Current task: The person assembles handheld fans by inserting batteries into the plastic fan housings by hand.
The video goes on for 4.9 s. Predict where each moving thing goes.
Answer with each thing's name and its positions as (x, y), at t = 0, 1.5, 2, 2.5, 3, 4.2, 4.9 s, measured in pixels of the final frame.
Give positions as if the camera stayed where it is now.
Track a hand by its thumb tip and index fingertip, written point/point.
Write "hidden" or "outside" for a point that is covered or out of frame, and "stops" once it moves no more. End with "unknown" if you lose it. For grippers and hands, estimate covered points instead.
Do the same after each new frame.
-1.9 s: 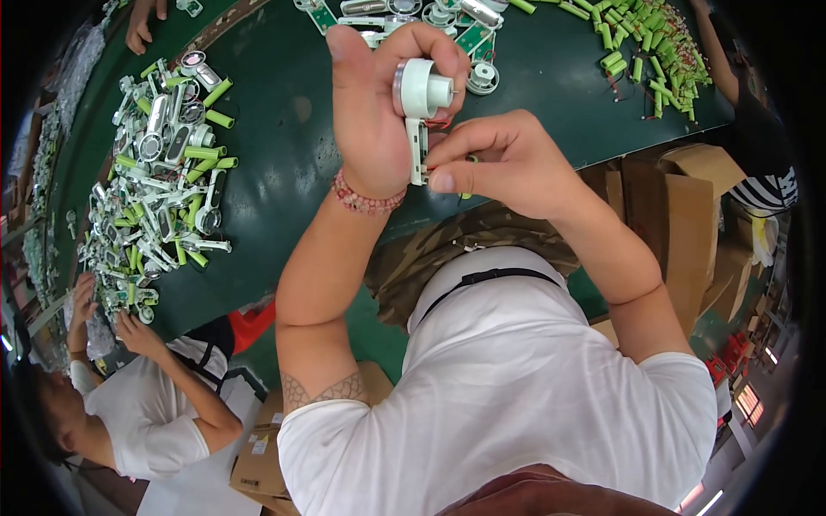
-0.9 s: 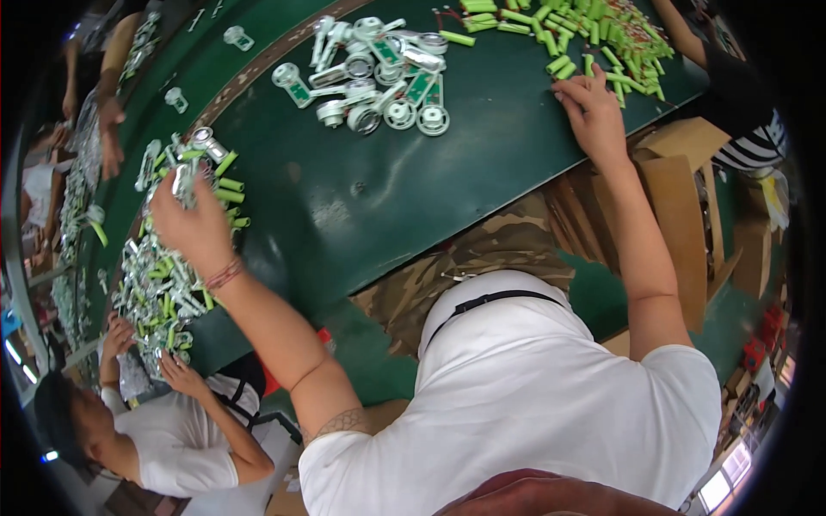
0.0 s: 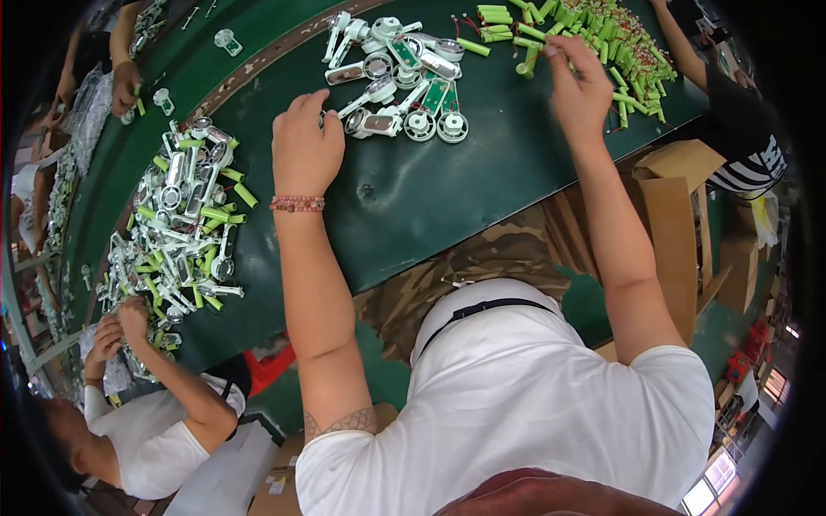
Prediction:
pale green fan housing: (319, 119) (377, 137) (340, 149) (353, 158) (369, 167) hidden hidden
green battery with wires: (528, 62) (468, 187) hidden hidden hidden hidden hidden
pale green fan housing: hidden hidden hidden hidden hidden (295, 99) (328, 115)
green battery with wires: hidden (500, 88) (500, 88) (500, 88) (500, 88) (495, 141) hidden
left hand: (331, 113)/(316, 87) (323, 98)/(353, 72) (293, 98)/(355, 83) (301, 106)/(376, 108) (317, 119)/(394, 131) (271, 97)/(294, 75) (294, 106)/(298, 62)
right hand: (547, 51)/(547, 39) (445, 157)/(445, 145) (405, 197)/(392, 186) (379, 204)/(378, 204) (389, 219)/(383, 212) (500, 95)/(482, 79) (416, 152)/(405, 141)

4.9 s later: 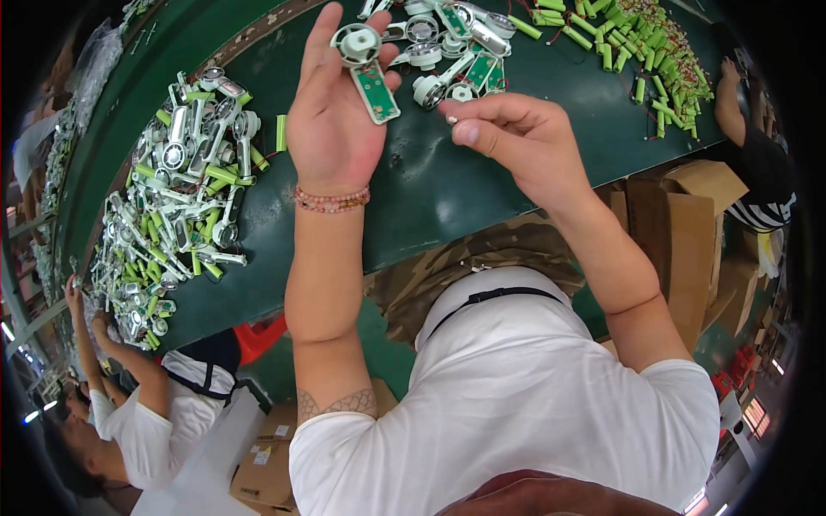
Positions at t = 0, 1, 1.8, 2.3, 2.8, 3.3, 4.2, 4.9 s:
pale green fan housing: (366, 71) (400, 108) (437, 118) (214, 103) hidden hidden hidden hidden
green battery with wires: hidden (462, 153) (475, 165) hidden hidden hidden hidden hidden
bunch of green batteries: (661, 90) (661, 90) (661, 90) (661, 90) (641, 80) (603, 75) (592, 78) (592, 78)
left hand: (329, 55)/(337, 9) (362, 54)/(411, 40) (414, 81)/(451, 69) (229, 106)/(207, 90) (362, 75)/(340, 44) unknown
right hand: (464, 124)/(451, 111) (415, 164)/(410, 165) (427, 176)/(423, 179) (599, 75)/(606, 60) (634, 73)/(677, 88) (584, 59)/(619, 41) (680, 107)/(678, 113) (671, 94)/(692, 100)

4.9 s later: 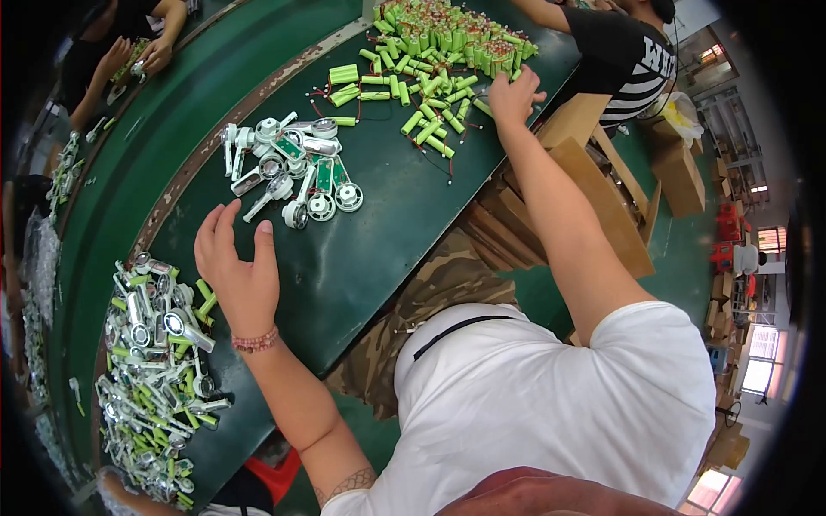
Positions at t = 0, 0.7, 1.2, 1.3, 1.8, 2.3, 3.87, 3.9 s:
bunch of green batteries: (436, 111) (436, 114) (398, 131) (391, 131) (378, 138) (369, 133) stops
right hand: (499, 77)/(520, 66) (467, 80)/(475, 69) (402, 101)/(403, 85) (403, 94)/(408, 76) (379, 106)/(387, 79) (433, 184)/(419, 176) (311, 267)/(302, 267) (310, 269)/(301, 268)

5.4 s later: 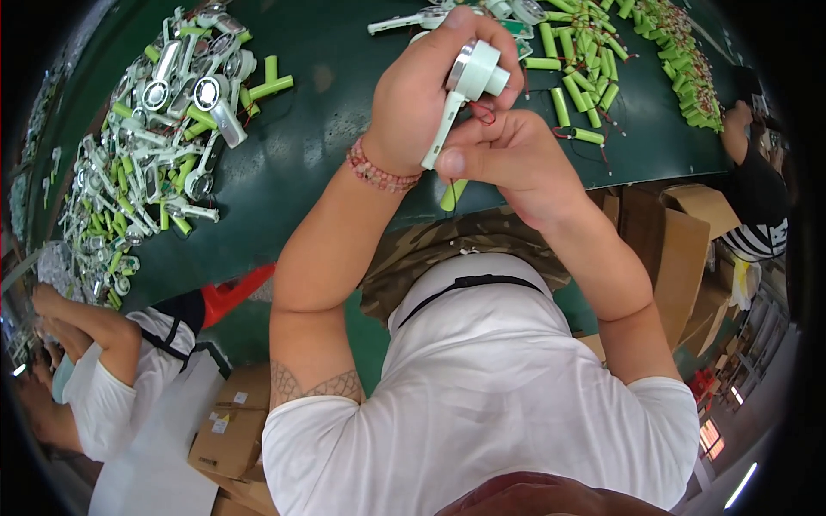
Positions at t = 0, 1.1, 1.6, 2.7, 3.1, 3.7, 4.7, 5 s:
pale green fan housing: hidden (434, 46) (356, 63) (406, 116) (423, 115) (198, 64) hidden hidden
green battery with wires: (542, 63) (544, 72) (518, 142) (459, 198) (460, 200) (306, 84) hidden hidden
left hand: (449, 2)/(511, 58) (438, 52)/(418, 27) (291, 10)/outside (380, 52)/(449, 81) (415, 27)/(463, 75) (243, 29)/(231, 40) (424, 34)/outside (402, 21)/outside
right hand: (444, 166)/(433, 156) (574, 62)/(571, 49) (527, 96)/(513, 79) (423, 171)/(421, 170) (423, 176)/(419, 172) (540, 137)/(540, 117) (567, 121)/(564, 109) (541, 123)/(524, 112)

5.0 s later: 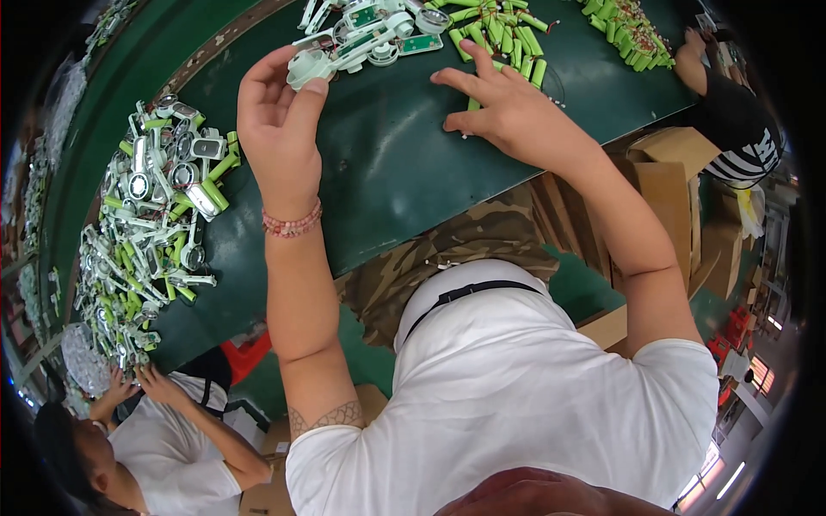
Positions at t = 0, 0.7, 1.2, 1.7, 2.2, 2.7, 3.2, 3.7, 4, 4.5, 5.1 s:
pale green fan housing: (323, 64) (324, 137) (349, 154) (321, 151) (323, 156) (342, 155) (226, 187) stops
green battery with wires: (474, 103) (446, 135) (454, 141) (407, 173) (410, 180) (413, 186) hidden hidden hidden hidden hidden
pale green fan housing: hidden hidden (337, 63) (337, 63) (337, 63) (337, 63) (337, 63) (336, 87) (271, 104) (317, 99) (321, 131)
green battery with wires: hidden hidden hidden hidden hidden (527, 93) (527, 93) (527, 93) (534, 83) (432, 86) hidden
left hand: (312, 79)/(294, 49) (339, 97)/(342, 72) (344, 96)/(369, 101) (272, 88)/(348, 96) (273, 100)/(352, 102) (306, 93)/(344, 105) (315, 79)/(296, 43) (362, 89)/(351, 64) (271, 67)/(275, 58) (267, 78)/(297, 46) (274, 85)/(313, 71)
right hand: (479, 124)/(459, 118) (412, 91)/(387, 100) (401, 109)/(385, 116) (364, 201)/(369, 205) (366, 201)/(371, 207) (377, 203)/(374, 195) (578, 123)/(556, 110) (561, 121)/(549, 112) (542, 61)/(535, 47) (442, 75)/(440, 58) (378, 128)/(362, 138)

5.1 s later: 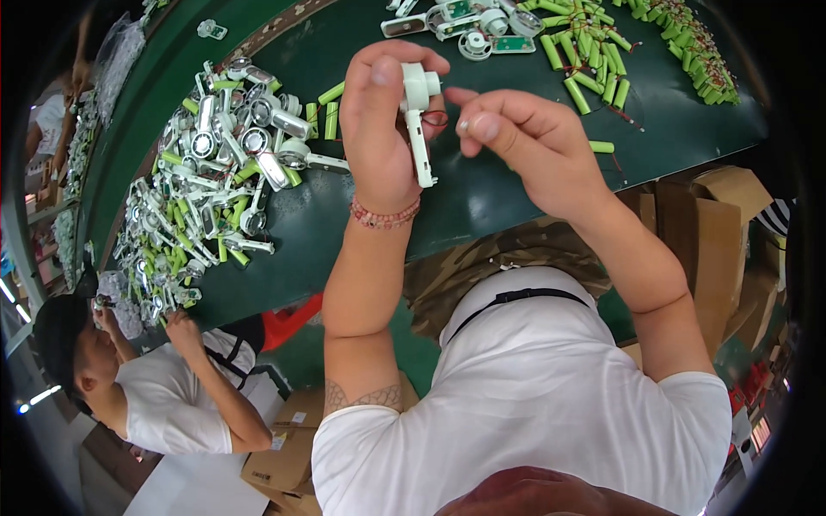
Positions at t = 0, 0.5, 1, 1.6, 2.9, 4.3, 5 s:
pale green fan housing: (416, 116) (416, 125) (426, 124) (437, 131) (209, 112) hidden hidden
pale green fan housing: hidden hidden hidden hidden hidden (430, 49) (434, 114)
green battery with wires: (600, 147) (600, 147) (600, 147) (600, 147) (600, 147) (560, 127) (495, 194)
left hand: (377, 62)/(415, 55) (358, 60)/(418, 65) (384, 59)/(430, 68) (396, 64)/(453, 72) (234, 88)/(206, 76) (436, 61)/(441, 38) (387, 51)/(449, 55)
right hand: (477, 124)/(458, 130) (442, 172)/(443, 180) (448, 174)/(454, 182) (457, 189)/(451, 191) (627, 175)/(634, 152) (574, 123)/(568, 107) (474, 168)/(462, 166)

